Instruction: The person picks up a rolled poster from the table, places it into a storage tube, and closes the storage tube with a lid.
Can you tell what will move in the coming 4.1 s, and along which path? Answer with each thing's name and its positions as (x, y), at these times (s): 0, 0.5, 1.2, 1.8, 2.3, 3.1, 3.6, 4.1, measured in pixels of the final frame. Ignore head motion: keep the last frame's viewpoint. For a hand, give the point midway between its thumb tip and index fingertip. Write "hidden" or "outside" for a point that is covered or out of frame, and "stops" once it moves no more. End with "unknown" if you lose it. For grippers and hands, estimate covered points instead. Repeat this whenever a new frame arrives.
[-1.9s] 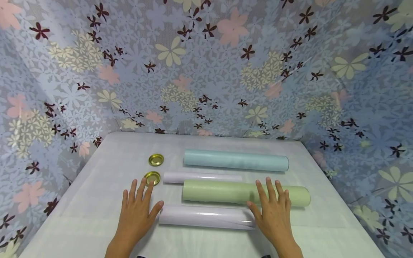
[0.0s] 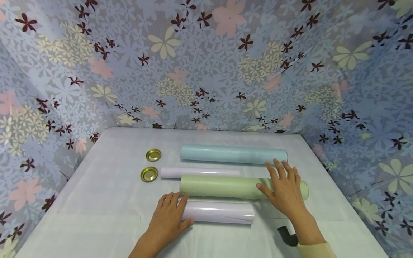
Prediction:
wide lavender rolled poster: (206, 211) (206, 211) (206, 210) (206, 211) (207, 210) (198, 207) (184, 200) (176, 196)
light green storage tube: (243, 188) (243, 188) (244, 187) (244, 187) (244, 187) (249, 183) (254, 178) (258, 177)
left hand: (196, 207) (195, 209) (195, 209) (195, 210) (195, 211) (186, 207) (173, 201) (163, 196)
right hand: (266, 173) (260, 182) (257, 187) (257, 187) (258, 187) (263, 183) (268, 179) (272, 178)

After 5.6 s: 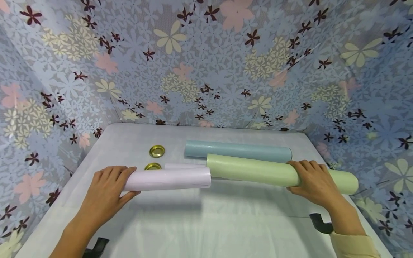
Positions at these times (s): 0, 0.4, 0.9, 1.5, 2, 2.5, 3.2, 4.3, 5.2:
wide lavender rolled poster: (156, 180) (153, 177) (152, 175) (152, 174) (154, 174) (157, 175) (170, 175) (188, 175) (185, 175)
light green storage tube: (280, 173) (282, 174) (284, 176) (286, 177) (284, 178) (282, 178) (277, 178) (273, 179) (265, 178)
left hand: (143, 180) (141, 178) (142, 176) (143, 174) (143, 176) (146, 177) (157, 175) (175, 174) (186, 175)
right hand: (292, 175) (295, 176) (297, 177) (299, 179) (298, 179) (296, 179) (292, 179) (286, 179) (280, 179)

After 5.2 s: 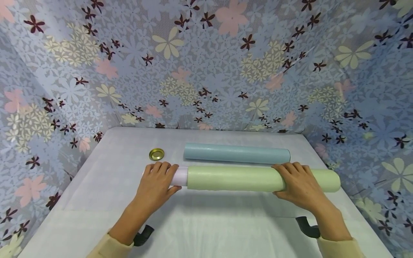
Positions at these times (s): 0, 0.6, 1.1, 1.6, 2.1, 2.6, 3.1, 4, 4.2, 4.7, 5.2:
left hand: (185, 177) (189, 177) (188, 178) (179, 179) (165, 176) (160, 178) (161, 179) (177, 180) (183, 181) (192, 181) (195, 183)

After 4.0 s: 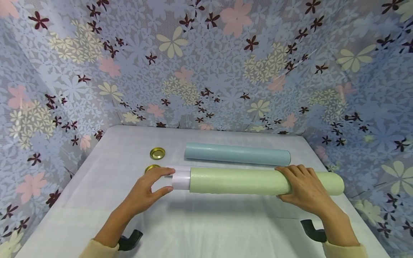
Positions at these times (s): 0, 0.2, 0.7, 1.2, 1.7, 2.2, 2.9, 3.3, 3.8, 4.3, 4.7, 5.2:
left hand: (179, 180) (185, 180) (194, 181) (197, 182) (188, 179) (166, 170) (164, 167) (164, 169) stops

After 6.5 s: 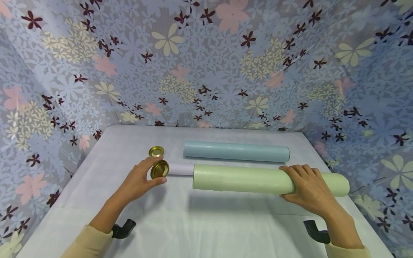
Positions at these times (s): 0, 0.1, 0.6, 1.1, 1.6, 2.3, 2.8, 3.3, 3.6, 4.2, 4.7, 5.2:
round gold lid: (159, 170) (160, 170) (164, 172) (168, 172) (174, 172) (186, 174) (189, 175) stops
left hand: (170, 168) (171, 168) (175, 170) (177, 169) (183, 170) (193, 173) (196, 174) stops

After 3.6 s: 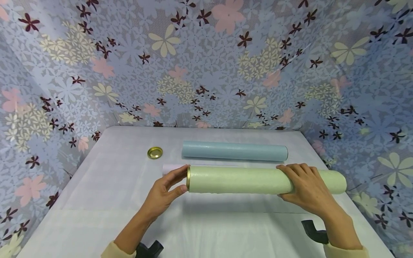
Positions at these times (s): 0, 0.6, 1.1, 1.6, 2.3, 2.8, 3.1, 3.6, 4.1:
light green storage tube: (267, 181) (268, 180) (269, 180) (267, 180) (262, 184) (256, 190) (248, 195) (238, 205) (234, 208)
left hand: (194, 176) (196, 175) (197, 174) (195, 175) (207, 183) (206, 189) (201, 195) (190, 203) (186, 205)
right hand: (283, 181) (283, 180) (284, 180) (283, 180) (279, 184) (273, 189) (267, 194) (255, 204) (250, 208)

